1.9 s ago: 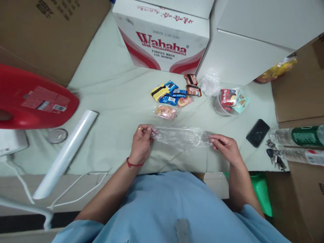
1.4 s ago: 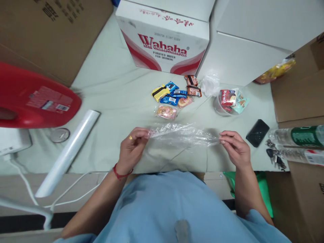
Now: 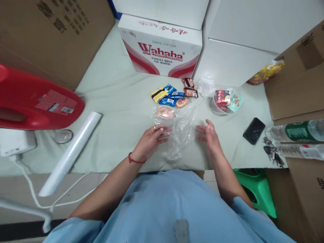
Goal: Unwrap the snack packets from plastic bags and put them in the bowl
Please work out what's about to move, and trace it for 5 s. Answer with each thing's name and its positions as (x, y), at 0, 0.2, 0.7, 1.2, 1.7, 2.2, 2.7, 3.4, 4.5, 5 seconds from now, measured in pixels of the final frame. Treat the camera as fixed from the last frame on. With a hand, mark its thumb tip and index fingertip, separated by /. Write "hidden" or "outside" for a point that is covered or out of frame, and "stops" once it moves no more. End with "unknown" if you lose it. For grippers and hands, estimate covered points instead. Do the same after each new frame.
clear plastic wrap sheet: (181, 132) (176, 134) (162, 133) (172, 131) (171, 135) (178, 136) (179, 136) (180, 136) (175, 143) (171, 143)
left hand: (166, 127)/(168, 128) (160, 127)/(162, 127) (129, 121)/(127, 123) (153, 135)/(152, 137) (147, 135)/(145, 128) (152, 140)/(155, 140) (149, 139)/(155, 137) (156, 128)/(157, 120) (159, 139)/(160, 126) (159, 139)/(160, 126)
right hand: (204, 126)/(205, 119) (189, 130)/(190, 126) (189, 127)/(190, 128) (196, 125)/(197, 126) (195, 130)/(194, 131) (206, 135)/(206, 132) (154, 158)/(149, 155) (157, 164)/(152, 160) (182, 104)/(178, 99) (177, 100)/(178, 93)

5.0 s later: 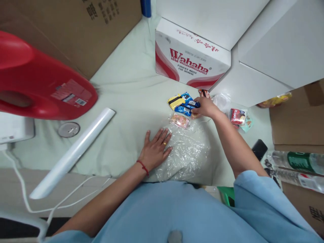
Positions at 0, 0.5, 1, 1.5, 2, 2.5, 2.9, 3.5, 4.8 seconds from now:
clear plastic wrap sheet: (182, 154) (183, 154) (184, 159) (185, 160) (182, 157) (182, 154) (181, 138) (182, 135) (180, 145)
dark blue snack packets: (187, 108) (183, 107) (179, 142) (180, 143) (183, 145) (184, 144) (184, 144) (187, 142) (183, 144)
left hand: (171, 147)/(173, 134) (170, 147)/(173, 134) (170, 147)/(172, 134) (170, 147)/(173, 133) (158, 146)/(165, 136) (155, 162)/(159, 161) (155, 129)/(154, 129) (178, 145)/(185, 139) (167, 145)/(162, 138)
right hand: (192, 110)/(193, 103) (187, 114)/(186, 104) (185, 149)/(179, 136) (184, 147)/(179, 137) (189, 155)/(186, 143) (201, 170)/(197, 170) (205, 134)/(202, 133) (188, 127)/(184, 125) (188, 150)/(177, 147)

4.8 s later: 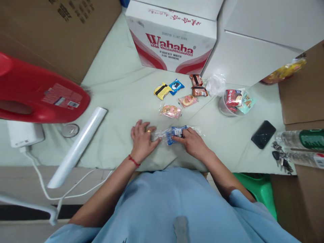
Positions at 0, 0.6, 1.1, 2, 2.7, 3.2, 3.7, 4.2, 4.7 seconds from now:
clear plastic wrap sheet: (172, 134) (191, 131) (176, 127) (269, 98) (242, 98) stops
dark blue snack packets: (177, 134) (186, 131) (175, 127) (269, 98) (242, 98) stops
clear plastic wrap sheet: (216, 85) (216, 85) (216, 85) (216, 85) (216, 85) (216, 85) (216, 84) (192, 115) (187, 125)
left hand: (160, 136)/(156, 129) (180, 138)/(185, 137) (177, 142)/(181, 140) (152, 147)/(156, 144) (153, 146)/(156, 142) (152, 147)/(157, 144) (151, 147)/(156, 145) (170, 134)/(171, 133) (177, 128)/(175, 132)
right hand: (182, 139)/(172, 138) (197, 136)/(192, 130) (180, 129)/(176, 130) (281, 91)/(274, 87) (242, 88)/(240, 91) (222, 85)/(218, 82) (224, 81)/(221, 82) (196, 122)/(197, 121) (189, 131)/(188, 132)

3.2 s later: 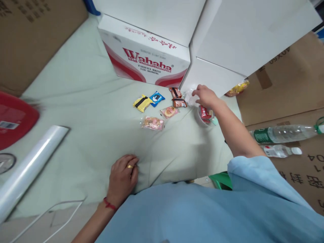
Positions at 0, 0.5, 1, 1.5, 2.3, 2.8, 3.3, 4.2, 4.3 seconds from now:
clear plastic wrap sheet: (190, 97) (194, 97) (176, 127) (172, 137) (164, 142) (164, 145) (162, 149) (151, 150) (151, 150)
left hand: (135, 165)/(140, 161) (133, 166)/(139, 162) (156, 148)/(156, 147) (162, 141)/(161, 145) (153, 147)/(151, 151) (159, 151)/(157, 140) (144, 138)/(141, 142) (132, 139)/(130, 142) (133, 139)/(131, 143)
right hand: (198, 98)/(195, 95) (200, 95)/(197, 95) (180, 133)/(181, 132) (174, 143)/(173, 143) (173, 137)/(175, 139) (173, 139)/(175, 142) (176, 146)/(177, 143) (171, 144)/(172, 142) (168, 146)/(168, 141)

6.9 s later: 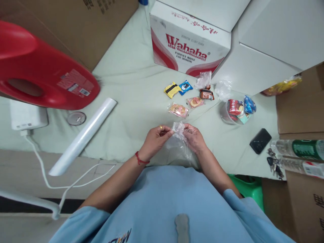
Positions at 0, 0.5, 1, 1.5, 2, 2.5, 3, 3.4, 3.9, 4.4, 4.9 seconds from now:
clear plastic wrap sheet: (178, 138) (181, 140) (178, 135) (175, 135) (180, 132) (183, 130) (173, 128) (170, 123) (168, 127) (170, 128) (169, 140)
left hand: (174, 130)/(171, 132) (176, 131)/(175, 135) (170, 127)/(169, 131) (167, 126)/(166, 130) (162, 122)/(169, 120) (174, 127)/(172, 128) (166, 123)/(163, 124) (156, 122)/(150, 124) (148, 136)/(150, 134) (171, 121)/(163, 111) (149, 149)/(141, 148)
right hand: (181, 131)/(181, 130) (183, 132)/(181, 125) (188, 130)/(189, 131) (184, 137)/(184, 134) (193, 133)/(191, 132) (197, 128)/(196, 124) (182, 135)/(178, 133) (190, 143)/(183, 141) (187, 131)/(189, 126) (176, 134)/(171, 130) (187, 139)/(188, 134)

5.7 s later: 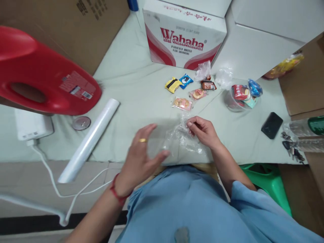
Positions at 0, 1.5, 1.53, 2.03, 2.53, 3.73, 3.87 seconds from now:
clear plastic wrap sheet: (181, 140) (188, 132) (186, 131) (179, 132) (181, 136) (184, 140) (183, 140)
brown snack packet: (208, 85) (208, 85) (208, 85) (208, 85) (208, 85) (207, 92) (206, 93)
left hand: (167, 150)/(159, 127) (158, 135)/(156, 133) (157, 135)/(155, 133) (153, 123)/(149, 134) (161, 135)/(168, 133) (166, 143)/(166, 128) (166, 143)/(167, 127)
right hand: (187, 124)/(187, 127) (203, 116)/(203, 117) (204, 115)/(204, 117) (203, 114)/(202, 116) (197, 132)/(190, 130) (212, 93)/(208, 92) (211, 93)/(208, 88)

